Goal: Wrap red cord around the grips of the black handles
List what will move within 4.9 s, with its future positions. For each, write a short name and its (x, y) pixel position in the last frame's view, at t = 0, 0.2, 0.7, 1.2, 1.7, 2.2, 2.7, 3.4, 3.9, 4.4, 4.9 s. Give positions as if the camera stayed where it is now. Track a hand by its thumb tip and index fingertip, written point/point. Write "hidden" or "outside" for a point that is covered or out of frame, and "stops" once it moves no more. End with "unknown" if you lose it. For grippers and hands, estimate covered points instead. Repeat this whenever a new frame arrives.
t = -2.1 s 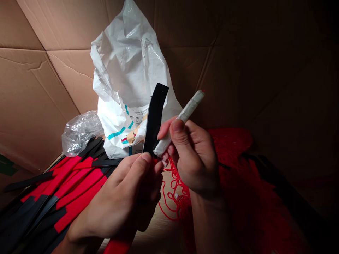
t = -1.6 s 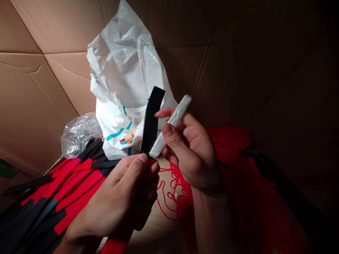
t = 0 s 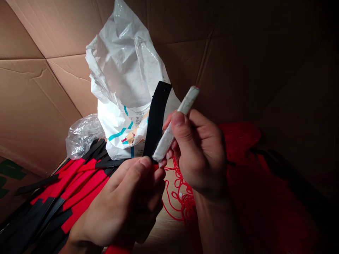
black handle with red cord grip: (149, 154) (145, 154) (144, 154) (145, 154) (143, 153) (144, 155) (145, 155) (144, 154) stops
left hand: (150, 153)/(153, 180) (147, 154)/(147, 180) (146, 154)/(149, 177) (144, 154)/(145, 182) (151, 150)/(156, 177) (144, 155)/(146, 183) (143, 156)/(149, 184) (143, 153)/(147, 182) (141, 154)/(147, 185) (142, 151)/(145, 185) (143, 150)/(154, 181)
right hand: (175, 111)/(167, 130) (167, 116)/(161, 134) (176, 109)/(167, 131) (175, 109)/(165, 132) (175, 110)/(165, 132) (169, 116)/(158, 135) (174, 112)/(164, 133) (175, 111)/(164, 133) (167, 118)/(157, 139) (171, 115)/(159, 136) (174, 114)/(160, 134)

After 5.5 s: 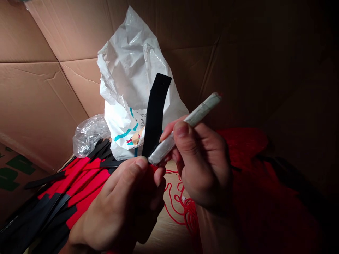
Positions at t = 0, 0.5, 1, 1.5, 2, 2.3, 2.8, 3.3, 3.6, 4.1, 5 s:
black handle with red cord grip: (147, 155) (149, 159) (151, 168) (151, 171) (152, 172) (152, 172) (155, 174) (166, 181) (163, 182) (161, 180) (160, 179)
white tape-wrapped tool: (183, 128) (184, 127) (184, 128) (187, 129) (192, 128) (190, 128) (189, 127) (208, 134) (206, 135) (201, 133) (204, 133)
left hand: (147, 151)/(151, 185) (152, 151)/(158, 185) (144, 151)/(157, 181) (143, 154)/(163, 181) (144, 153)/(161, 180) (145, 152)/(162, 180) (148, 155)/(162, 189) (162, 162)/(174, 186) (156, 163)/(169, 186) (153, 159)/(174, 189) (152, 156)/(169, 186)
right hand: (176, 122)/(164, 140) (184, 118)/(167, 137) (177, 124)/(164, 138) (185, 118)/(172, 134) (178, 121)/(166, 140) (180, 118)/(169, 135) (182, 126)/(168, 139) (218, 102)/(199, 131) (212, 105)/(197, 130) (205, 108)/(191, 135) (210, 114)/(194, 134)

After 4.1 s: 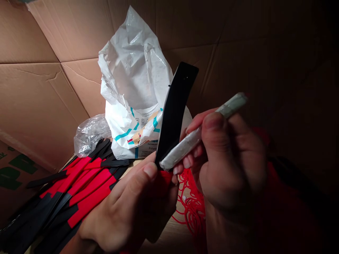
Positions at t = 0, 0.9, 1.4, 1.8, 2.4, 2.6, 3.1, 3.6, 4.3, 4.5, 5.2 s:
black handle with red cord grip: (162, 179) (161, 178) (160, 177) (161, 178) (158, 176) (157, 177) (154, 175) (151, 172) (148, 174) stops
white tape-wrapped tool: (202, 131) (206, 131) (198, 131) (200, 131) (195, 131) (191, 131) (190, 130) (185, 129) stops
left hand: (154, 158)/(175, 188) (153, 154)/(171, 185) (154, 154)/(176, 179) (154, 151)/(167, 183) (156, 152)/(167, 189) (150, 151)/(167, 179) (146, 151)/(157, 192) (143, 150)/(163, 168) (141, 150)/(161, 170) (144, 153)/(164, 167) (140, 150)/(162, 172)
right hand: (206, 106)/(193, 133) (211, 112)/(195, 132) (204, 112)/(186, 132) (203, 114)/(186, 133) (197, 115)/(180, 134) (193, 116)/(177, 134) (195, 115)/(176, 132) (185, 120)/(169, 134) (181, 120)/(168, 134) (188, 116)/(169, 133) (180, 122)/(166, 135)

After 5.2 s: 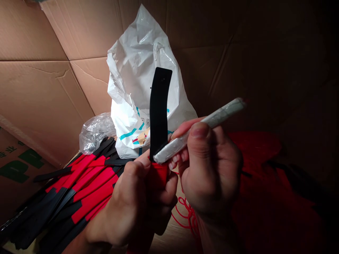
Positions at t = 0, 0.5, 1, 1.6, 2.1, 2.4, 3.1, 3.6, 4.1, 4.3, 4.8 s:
black handle with red cord grip: (157, 176) (159, 178) (163, 176) (176, 176) (172, 175) (175, 175) (165, 163) (165, 167) (165, 167) (164, 167) (160, 164)
white tape-wrapped tool: (198, 131) (188, 130) (191, 131) (206, 132) (208, 132) (204, 135) (204, 130) (200, 132) (207, 131) (202, 132) (200, 129)
left hand: (149, 151)/(172, 175) (155, 152)/(161, 195) (159, 153)/(174, 183) (173, 167)/(188, 173) (169, 159)/(189, 179) (178, 157)/(183, 185) (179, 159)/(182, 180) (180, 162)/(189, 183) (183, 167)/(184, 171) (183, 166)/(183, 165) (178, 158)/(181, 168)
right hand: (195, 124)/(178, 136) (187, 121)/(172, 143) (192, 117)/(189, 121) (208, 116)/(203, 125) (212, 116)/(205, 124) (204, 118)/(198, 130) (207, 114)/(200, 126) (201, 120)/(192, 130) (209, 117)/(199, 131) (204, 118)/(193, 132) (203, 118)/(190, 131)

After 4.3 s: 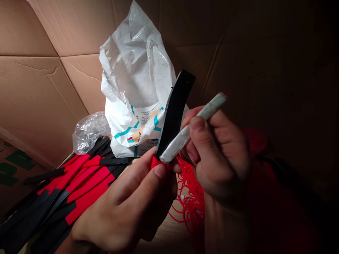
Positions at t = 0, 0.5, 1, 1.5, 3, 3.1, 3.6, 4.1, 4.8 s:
black handle with red cord grip: (157, 163) (152, 160) (150, 163) (146, 159) (142, 157) (144, 155) (142, 152) (120, 163) (104, 165)
white tape-wrapped tool: (192, 128) (191, 125) (184, 128) (173, 126) (173, 126) (176, 124) (196, 122) (165, 174) hidden
left hand: (174, 162)/(175, 161) (169, 154)/(173, 164) (174, 162)/(174, 164) (165, 154)/(169, 153) (157, 150)/(169, 152) (158, 150)/(167, 153) (150, 140)/(160, 163) (112, 124)/(114, 129) (83, 111)/(82, 134)
right hand: (194, 114)/(184, 128) (193, 114)/(181, 127) (183, 119)/(176, 129) (174, 116)/(167, 132) (174, 117)/(166, 135) (177, 117)/(169, 138) (198, 112)/(191, 128) (174, 194)/(174, 202) (121, 210)/(119, 225)

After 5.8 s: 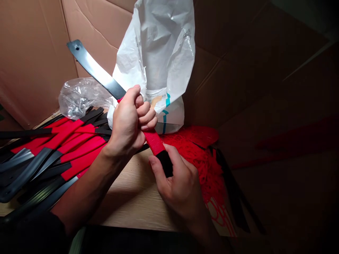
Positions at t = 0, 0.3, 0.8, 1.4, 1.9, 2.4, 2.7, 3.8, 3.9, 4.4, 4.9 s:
black handle with red cord grip: (147, 132) (148, 131) (151, 131) (147, 133) (149, 133) (147, 133) (148, 136) (156, 126) (153, 128) (152, 135) (151, 136)
left hand: (141, 84)/(131, 108) (142, 88)/(135, 108) (142, 79)/(134, 108) (133, 76)/(123, 106) (130, 74)/(131, 106) (127, 76)/(124, 104) (128, 73)/(123, 105) (143, 77)/(170, 99) (142, 74)/(156, 101) (141, 80)/(140, 112) (135, 79)/(137, 112)
right hand: (151, 155)/(154, 150) (154, 152)/(155, 150) (158, 154)/(156, 159) (159, 155)/(163, 144) (161, 153)/(164, 142) (161, 154)/(164, 140) (166, 157)/(164, 150) (158, 160)/(160, 148) (157, 159)/(161, 147) (162, 155)/(164, 144) (155, 157)/(165, 150)

